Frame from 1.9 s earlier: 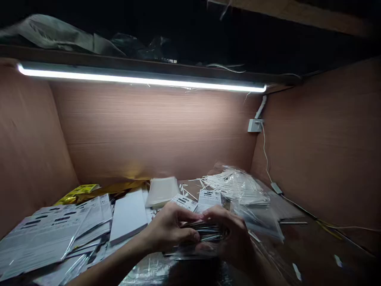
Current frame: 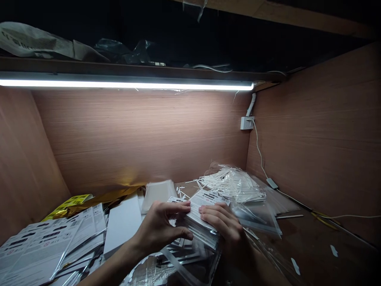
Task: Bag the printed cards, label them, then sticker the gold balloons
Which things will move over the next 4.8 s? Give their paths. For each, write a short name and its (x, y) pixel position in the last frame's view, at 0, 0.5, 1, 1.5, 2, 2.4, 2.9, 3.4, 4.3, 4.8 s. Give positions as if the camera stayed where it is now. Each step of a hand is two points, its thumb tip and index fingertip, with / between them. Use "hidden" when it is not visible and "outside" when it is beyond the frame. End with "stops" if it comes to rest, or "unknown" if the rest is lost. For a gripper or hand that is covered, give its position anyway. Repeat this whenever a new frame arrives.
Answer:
stack of printed cards: (201, 218) (200, 215) (201, 213) (203, 210) (198, 223) (201, 224) (199, 234) (181, 201) (192, 209) (192, 209)
clear plastic bag: (193, 256) (191, 254) (189, 253) (190, 256) (185, 256) (195, 247) (198, 247) (188, 230) (189, 227) (195, 230)
left hand: (194, 240)/(193, 211) (191, 230)/(190, 206) (188, 229)/(190, 206) (190, 220)/(188, 206) (177, 212)/(181, 204) (160, 284)/(181, 200) (189, 244)/(195, 219) (172, 211)/(181, 205) (181, 243)/(183, 246) (185, 248)/(191, 250)
right hand: (210, 222)/(201, 223) (208, 223)/(200, 220) (206, 224)/(198, 221) (206, 228)/(197, 223) (208, 227)/(202, 220) (208, 230)/(207, 218) (205, 236)/(205, 221) (214, 211)/(202, 202) (190, 247)/(190, 254) (195, 259)/(195, 252)

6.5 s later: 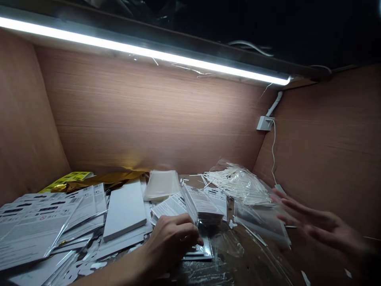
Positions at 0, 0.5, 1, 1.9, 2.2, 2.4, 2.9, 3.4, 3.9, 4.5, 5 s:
stack of printed cards: (204, 203) (204, 203) (207, 213) (199, 211) (201, 213) (201, 211) (200, 212) (200, 212) (198, 213) (198, 210) (200, 204)
clear plastic bag: (208, 222) (203, 221) (211, 227) (201, 228) (201, 225) (201, 221) (202, 219) (201, 212) (198, 213) (199, 210) (200, 204)
left hand: (201, 238)/(199, 243) (206, 247)/(198, 245) (203, 234)/(199, 239) (199, 246)/(199, 210) (189, 226)/(201, 214) (190, 228)/(200, 219) (192, 222)/(204, 220) (190, 203)/(193, 216) (183, 212)/(178, 225) (188, 214)/(179, 205) (188, 211)/(180, 186)

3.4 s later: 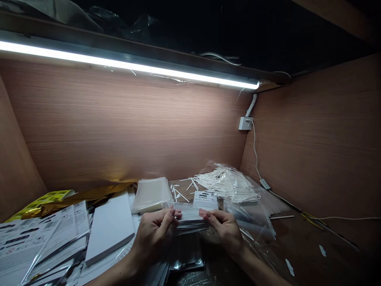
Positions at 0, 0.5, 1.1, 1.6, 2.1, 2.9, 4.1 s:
stack of printed cards: (189, 219) (188, 221) (190, 217) (191, 211) (192, 215) hidden (263, 235)
clear plastic bag: (189, 219) (188, 221) (190, 217) (190, 211) (190, 215) hidden (263, 235)
stack of carded gold balloon packets: (170, 261) (170, 261) (170, 261) (170, 261) (170, 261) (170, 261) (154, 253)
left hand: (177, 212)/(181, 225) (173, 222)/(168, 237) (178, 223)/(169, 214) (176, 220)/(169, 195) (172, 226)/(174, 200) (182, 221)/(180, 214) (162, 238)/(155, 223)
right hand: (206, 212)/(200, 216) (202, 217)/(200, 217) (202, 209)/(202, 211) (202, 197)/(199, 201) (209, 191)/(191, 206) unknown

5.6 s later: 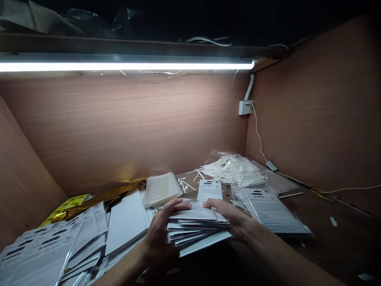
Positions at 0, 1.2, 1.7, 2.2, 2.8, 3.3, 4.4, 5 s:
stack of carded gold balloon packets: (196, 226) (184, 233) (183, 236) (182, 235) (179, 237) (179, 240) (181, 220) (155, 230)
left hand: (186, 239)/(183, 201) (190, 248)/(180, 230) (189, 247)/(181, 235) (195, 255)/(183, 233) (195, 256)/(183, 233) (195, 255)/(183, 235) (196, 248)/(186, 222) (191, 231)/(186, 213)
right hand: (201, 204)/(197, 211) (195, 249)/(199, 225) (199, 255)/(202, 226) unknown

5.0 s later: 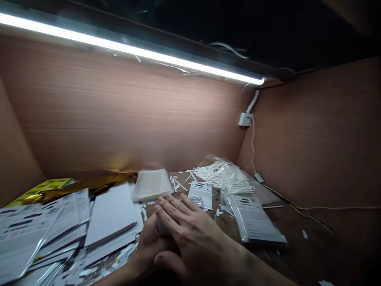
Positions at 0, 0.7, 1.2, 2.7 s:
stack of printed cards: (255, 220) (260, 229) (196, 187) hidden
clear plastic bag: (255, 220) (260, 229) (196, 187) hidden
stack of carded gold balloon packets: (164, 222) (157, 183) (157, 181) (163, 188)
left hand: (184, 229)/(181, 211) (167, 186)/(162, 183) (168, 183)/(161, 176) (175, 200)/(167, 188)
right hand: (159, 257)/(157, 203) (251, 240)/(247, 204) (183, 187)/(194, 170) (206, 273)/(201, 205)

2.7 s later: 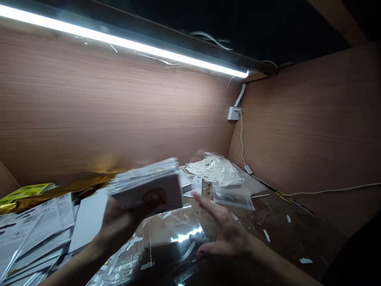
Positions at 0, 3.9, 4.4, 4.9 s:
stack of carded gold balloon packets: (148, 188) (235, 252) (227, 249) (219, 246)
clear plastic bag: (176, 238) (174, 212) (181, 219) (189, 226)
left hand: (160, 199)/(153, 187) (181, 260)/(200, 244) unknown
right hand: (194, 267)/(189, 201) (237, 258)/(218, 258) unknown

